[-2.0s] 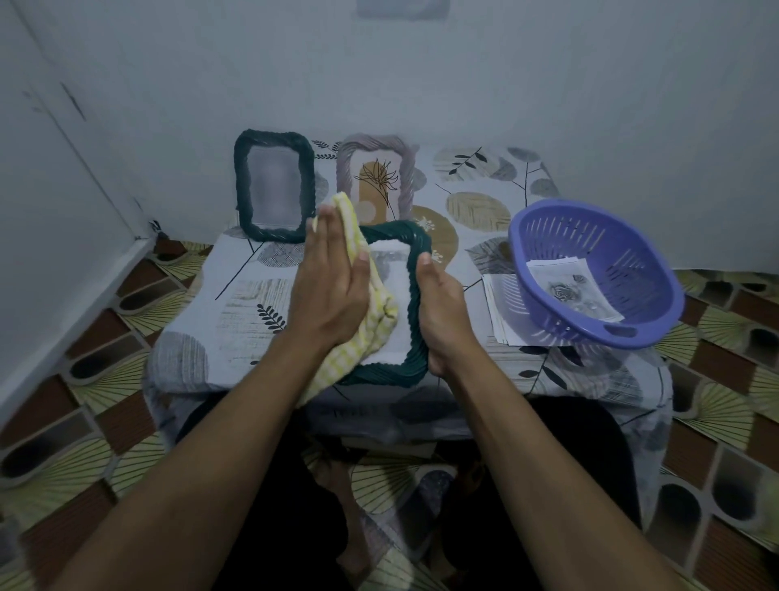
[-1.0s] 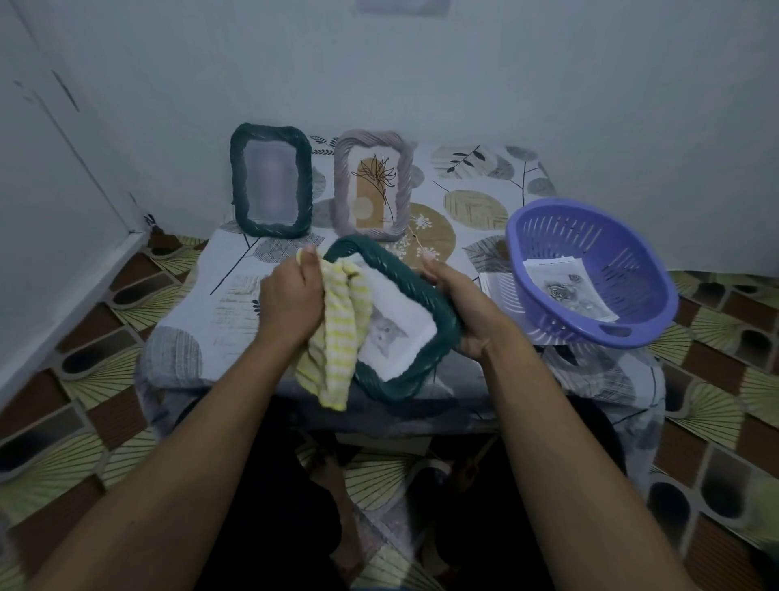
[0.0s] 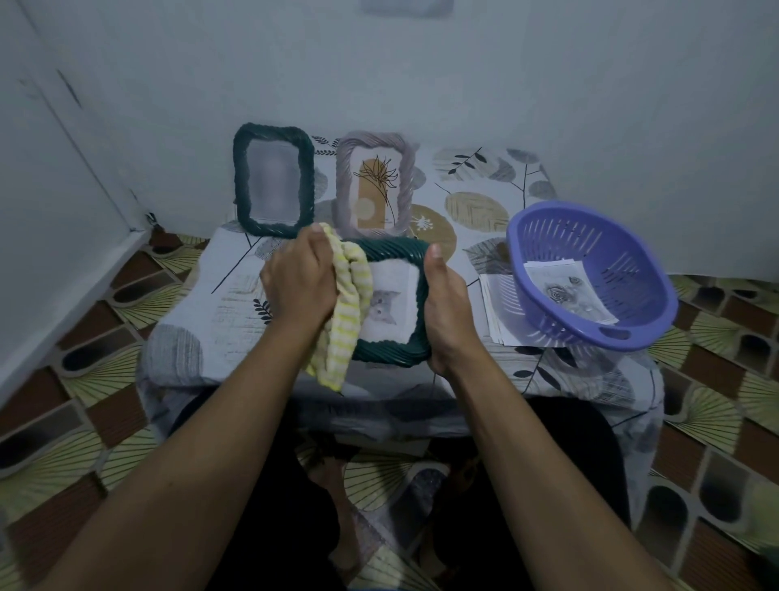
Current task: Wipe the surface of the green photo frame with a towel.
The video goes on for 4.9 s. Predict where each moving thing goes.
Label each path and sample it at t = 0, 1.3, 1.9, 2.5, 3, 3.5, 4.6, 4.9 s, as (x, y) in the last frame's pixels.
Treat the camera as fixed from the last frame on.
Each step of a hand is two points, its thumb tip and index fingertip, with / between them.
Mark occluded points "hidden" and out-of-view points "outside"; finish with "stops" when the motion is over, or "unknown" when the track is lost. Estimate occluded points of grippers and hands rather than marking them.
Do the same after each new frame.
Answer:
green photo frame with sitting kitten picture: (363, 301) (363, 298) (377, 305) (401, 301) (397, 249) (403, 273) (412, 271) (392, 288)
yellow striped towel: (343, 305) (357, 313) (348, 320) (371, 336) (388, 309) (378, 322) (384, 337) (380, 307)
left hand: (309, 227)/(314, 243) (364, 250)/(341, 211) (338, 264)/(303, 230) (367, 297)/(353, 256) (367, 268)/(337, 251) (374, 270)/(346, 239) (383, 296)/(374, 250) (381, 249)/(350, 205)
right hand: (430, 234)/(403, 258) (427, 243)/(390, 265) (444, 254)/(407, 270) (467, 260)/(425, 264) (455, 265)/(433, 249) (456, 249)/(410, 243) (460, 247)/(422, 247) (423, 256)/(385, 257)

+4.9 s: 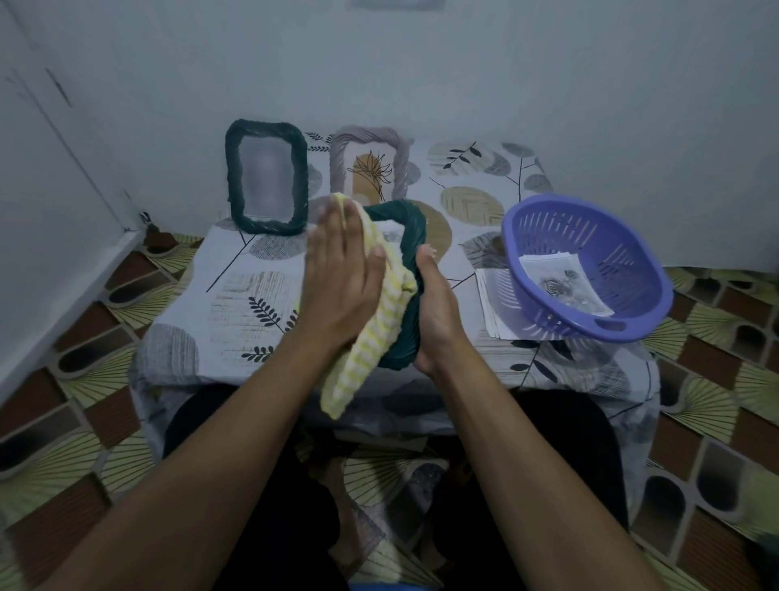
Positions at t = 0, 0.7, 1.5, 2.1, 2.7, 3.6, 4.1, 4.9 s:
green photo frame with sitting kitten picture: (387, 283) (384, 301) (375, 279) (375, 282) (374, 294) (394, 284) (372, 287) (395, 282)
yellow striped towel: (375, 302) (355, 307) (344, 293) (375, 305) (386, 309) (369, 344) (367, 307) (260, 323)
left hand: (375, 244)/(344, 200) (338, 237)/(316, 204) (292, 240)/(287, 256) (398, 308)/(399, 249) (406, 319)/(415, 254) (385, 350)/(403, 293) (390, 293)/(384, 239) (270, 309)/(263, 283)
right hand: (417, 250)/(380, 252) (420, 255)/(385, 266) (450, 258)/(418, 252) (445, 239)/(410, 260) (433, 252)/(401, 266) (461, 252)/(429, 259) (436, 251)/(403, 264) (463, 263)/(430, 263)

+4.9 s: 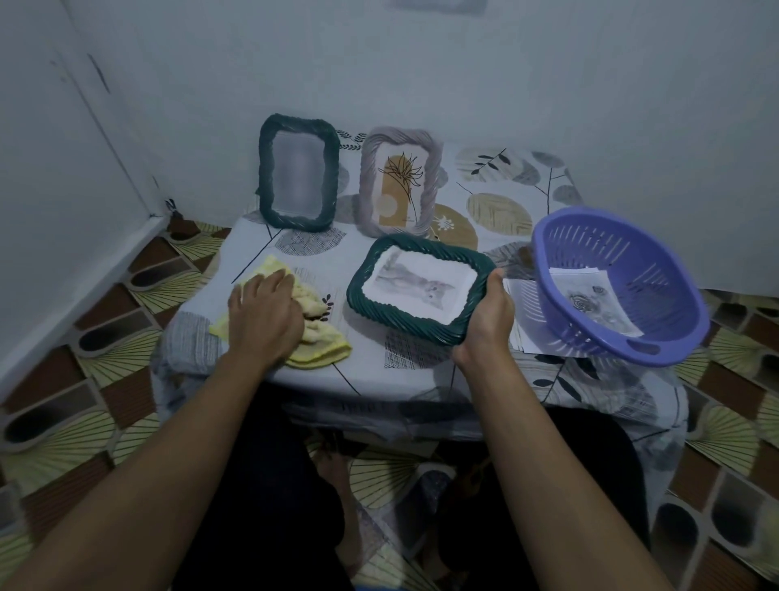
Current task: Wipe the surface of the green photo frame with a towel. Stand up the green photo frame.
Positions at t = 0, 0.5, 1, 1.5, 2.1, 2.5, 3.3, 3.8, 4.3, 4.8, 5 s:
green photo frame with sitting kitten picture: (421, 288) (420, 293) (426, 298) (435, 285) (427, 296) (431, 277) (472, 289) (450, 286) (460, 222) (493, 196) (498, 197)
yellow striped towel: (285, 319) (268, 314) (255, 309) stops
left hand: (294, 306)/(288, 279) (288, 298)/(264, 255) (385, 315)/(392, 293) (417, 308)/(411, 293) (432, 312)/(397, 277) (417, 279)/(399, 262) (426, 285)/(434, 283) (406, 291)/(412, 296) (413, 195)/(444, 205) (447, 173)/(479, 185) (453, 174)/(487, 189)
right hand: (493, 273)/(458, 270) (485, 274)/(455, 273) (484, 279)/(460, 277) (484, 282)/(459, 278) (454, 297)/(447, 286) (456, 279)/(451, 266) (457, 276)/(439, 276) (491, 262)/(481, 249) (501, 223)/(504, 196) (535, 208)/(542, 178) (538, 211)/(538, 179)

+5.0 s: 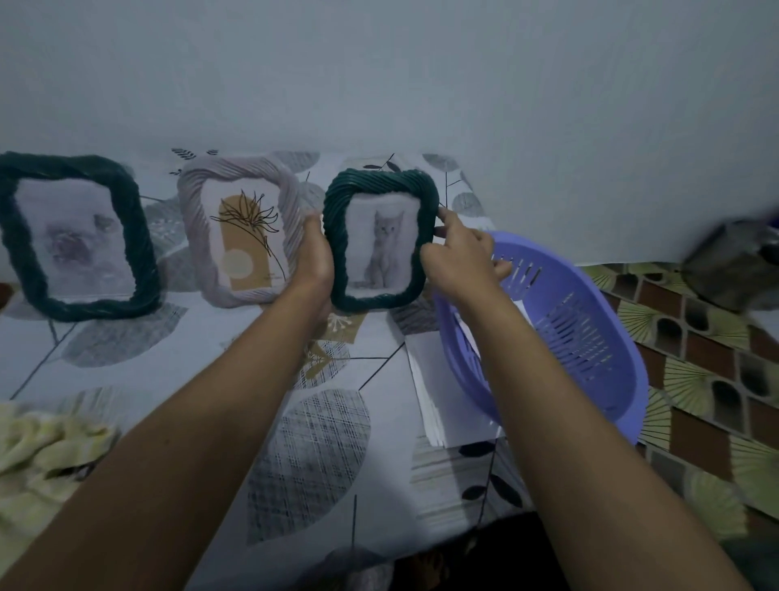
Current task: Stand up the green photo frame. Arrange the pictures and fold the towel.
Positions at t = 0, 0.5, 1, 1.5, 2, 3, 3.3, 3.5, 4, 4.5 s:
stack of paper pictures: (448, 392) (448, 392) (448, 392) (448, 392) (448, 392) (463, 400) (429, 379) (395, 377) (331, 372) (326, 380)
left hand: (318, 212)/(368, 225) (320, 208)/(359, 219) (315, 208)/(346, 222) (310, 206)/(335, 227) (333, 292)/(331, 291) (447, 368)/(429, 350) (396, 353)/(392, 331) (365, 350)/(362, 321) (302, 356)/(299, 330) (261, 350)/(273, 328)
right hand: (432, 256)/(426, 209) (425, 253)/(419, 208) (416, 253)/(416, 220) (410, 253)/(421, 226) (440, 284)/(433, 263) (461, 319)/(463, 336) (454, 322)/(456, 339) (442, 329)/(445, 339) (363, 415)/(354, 340) (374, 398)/(361, 394)

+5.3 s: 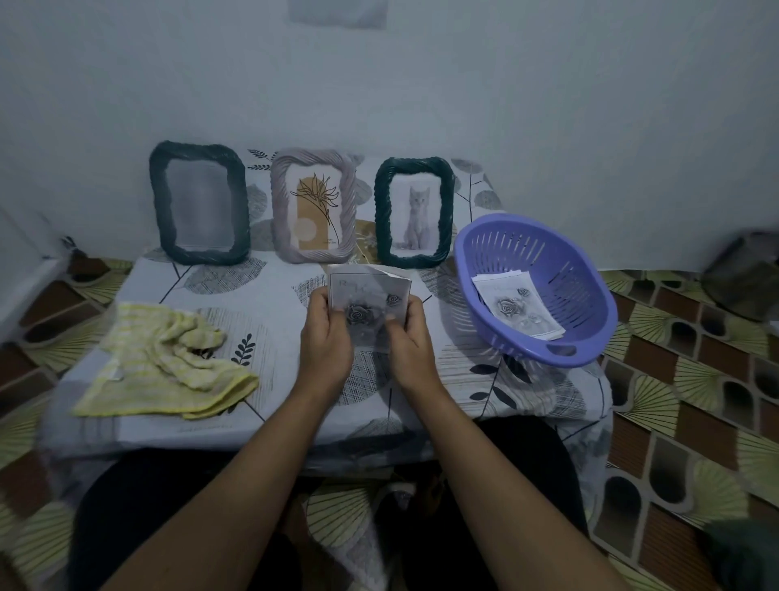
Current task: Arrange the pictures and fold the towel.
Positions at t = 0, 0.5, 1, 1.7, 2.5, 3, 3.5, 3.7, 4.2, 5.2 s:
yellow striped towel: (164, 363) (164, 363) (164, 363) (164, 363) (164, 363) (164, 363) (164, 363) (164, 363) (177, 359) (290, 364)
stack of paper pictures: (368, 311) (369, 314) (395, 284) (530, 280) (512, 313) (516, 311) (518, 304) stops
left hand: (342, 301)/(352, 290) (343, 299)/(353, 298) (369, 274)/(375, 267) (523, 249)/(544, 263) (495, 257)/(503, 272) (498, 245)/(514, 252) (442, 237)/(454, 229) (362, 281)/(376, 278) (184, 353)/(171, 335) (234, 329)/(216, 324)
right hand: (383, 311)/(381, 300) (406, 270)/(387, 288) (426, 276)/(411, 274) (544, 263)/(538, 265) (531, 289)/(534, 283) (530, 284)/(528, 271) (460, 247)/(459, 234) (378, 275)/(382, 269) (230, 389)/(230, 355) (290, 338)/(301, 324)

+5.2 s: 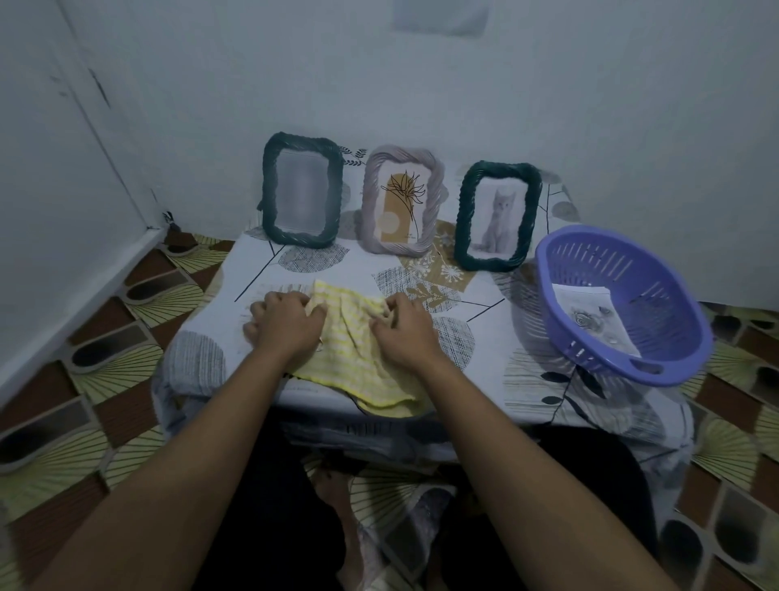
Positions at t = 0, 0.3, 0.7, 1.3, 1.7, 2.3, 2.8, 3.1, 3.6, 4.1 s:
yellow striped towel: (357, 347) (377, 333) (395, 312) (382, 313) (407, 301) (407, 282) (353, 258) (381, 262) (395, 263) (389, 265)
left hand: (322, 306)/(304, 299) (333, 277)/(329, 278) (338, 260)/(346, 249) (336, 276)/(325, 266) (403, 302)/(391, 280) (367, 260)/(363, 262) (325, 191)/(329, 194) (314, 201)/(319, 215) (309, 211)/(309, 216) (304, 234)/(300, 216)
right hand: (371, 320)/(381, 309) (409, 306)/(425, 298) (438, 285)/(443, 265) (445, 285)/(435, 259) (432, 241)/(433, 233) (460, 231)/(466, 243) (411, 320)/(414, 313) (463, 259)/(466, 269) (506, 225)/(493, 229) (502, 235)/(491, 226)

